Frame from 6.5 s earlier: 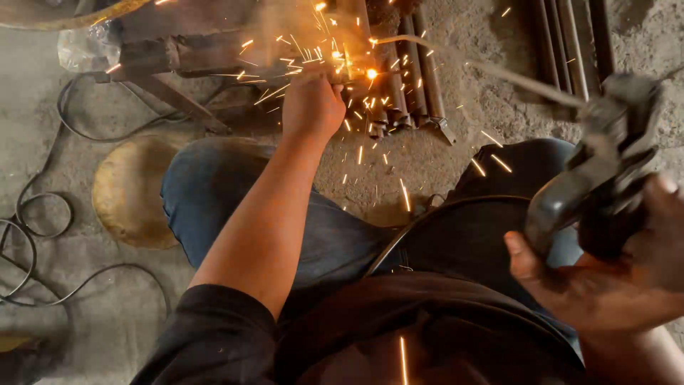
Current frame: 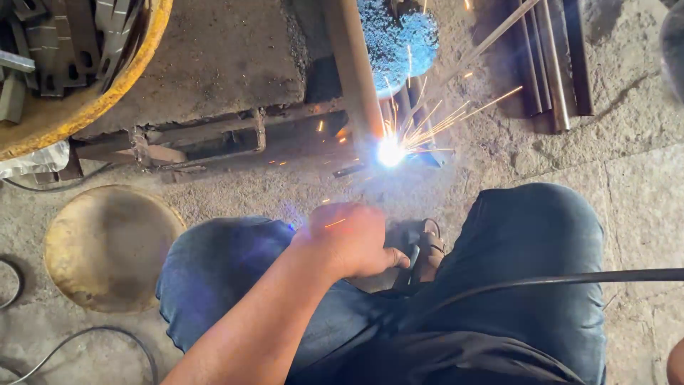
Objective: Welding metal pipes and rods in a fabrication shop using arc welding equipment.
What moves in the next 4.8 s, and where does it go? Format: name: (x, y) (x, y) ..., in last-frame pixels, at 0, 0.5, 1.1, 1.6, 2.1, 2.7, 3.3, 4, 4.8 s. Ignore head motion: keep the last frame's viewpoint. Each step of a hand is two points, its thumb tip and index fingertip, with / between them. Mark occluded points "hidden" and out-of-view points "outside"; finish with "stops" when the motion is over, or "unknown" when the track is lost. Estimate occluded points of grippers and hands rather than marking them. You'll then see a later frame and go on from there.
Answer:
electrode holder with welding rod and cable: hidden hidden (545, 353) (517, 326) (506, 316) (497, 305) (513, 326) (558, 228) (573, 195)
left hand: (409, 267)/(365, 244) (401, 263)/(363, 235) (369, 249)/(337, 232) (363, 242)/(334, 223) (361, 242)/(329, 225) (355, 236)/(319, 221) (358, 243)/(323, 225) (412, 319)/(407, 302) (377, 102)/(362, 98)

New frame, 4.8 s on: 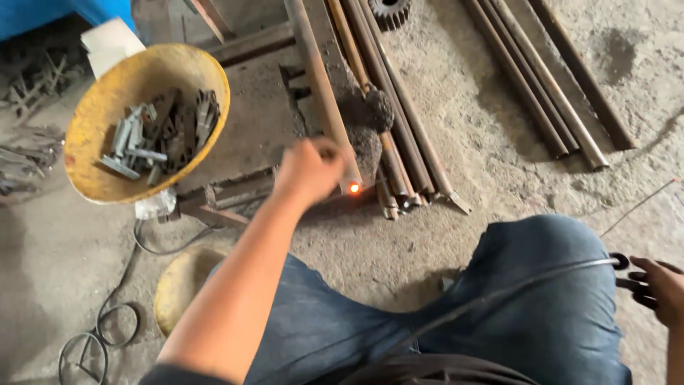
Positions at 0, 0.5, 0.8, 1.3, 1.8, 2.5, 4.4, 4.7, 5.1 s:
electrode holder with welding rod and cable: (647, 220) (630, 252) (615, 282) hidden hidden hidden hidden hidden hidden
long steel pipe: (317, 75) (303, 56) (304, 54) (309, 66) (324, 111) (316, 103) (411, 187) (413, 193) (397, 193)
flat slotted metal bracket: hidden hidden hidden (359, 204) (371, 267) (382, 303) (670, 185) (671, 181) (671, 192)
left hand: (343, 155)/(340, 155) (339, 128)/(311, 116) (332, 122)/(311, 114) (348, 130)/(333, 130) (362, 181)/(336, 190) (369, 205)/(361, 217) unknown

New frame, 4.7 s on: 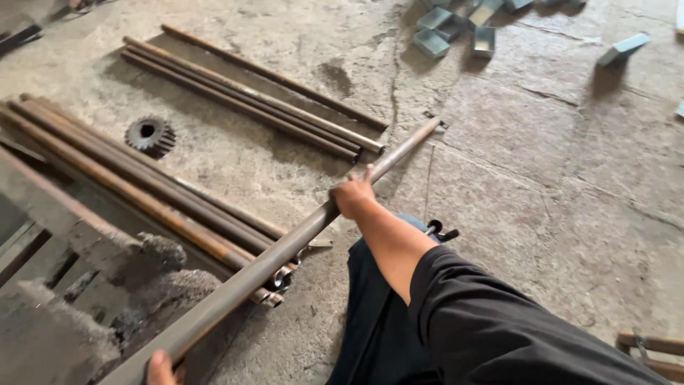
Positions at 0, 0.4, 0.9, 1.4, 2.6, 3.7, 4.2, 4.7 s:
long steel pipe: (289, 246) (271, 255) (262, 266) (257, 283) (221, 322) stops
flat slotted metal bracket: (436, 121) (437, 127) (424, 155) hidden hidden hidden hidden hidden
left hand: (167, 352)/(165, 348) (162, 335)/(158, 344) (167, 327)/(164, 334) (222, 279)/(259, 254) outside (150, 371)/(161, 371) (157, 369)/(171, 373) (159, 366)/(175, 370)
right hand: (342, 201)/(331, 202) (334, 214)/(331, 205) (309, 251)/(300, 228) (215, 318)/(190, 285) (444, 139)/(451, 165) (315, 191)/(324, 171) (307, 372)/(295, 297) (316, 378)/(297, 309)

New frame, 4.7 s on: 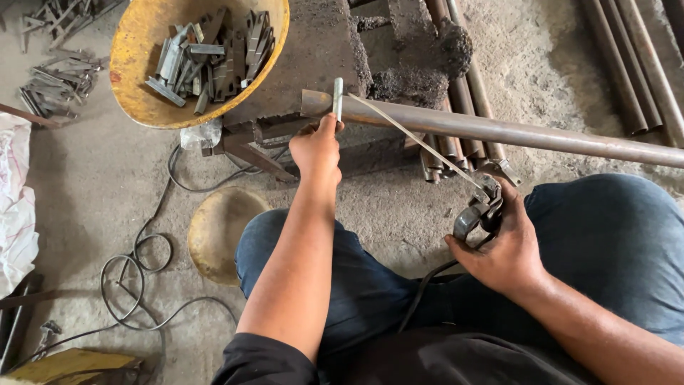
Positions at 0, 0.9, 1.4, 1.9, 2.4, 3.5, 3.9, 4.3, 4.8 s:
small silver metal bar: (338, 99) (341, 100) (344, 100) (349, 98) (355, 96) (342, 102) (319, 101) stops
left hand: (331, 114)/(339, 128) (337, 113)/(338, 122) (337, 114)/(344, 129) (340, 116)/(339, 126) (344, 110)/(350, 124) (338, 116)/(348, 129) (414, 182)/(404, 174) (420, 189)/(410, 176) (418, 190)/(408, 180)
right hand: (449, 240)/(491, 178) (454, 243)/(489, 185) (454, 244)/(498, 181) (456, 244)/(497, 181) (459, 242)/(505, 183) (483, 216)/(575, 157) (438, 212)/(471, 128) (421, 206)/(440, 120) (413, 204)/(429, 122)

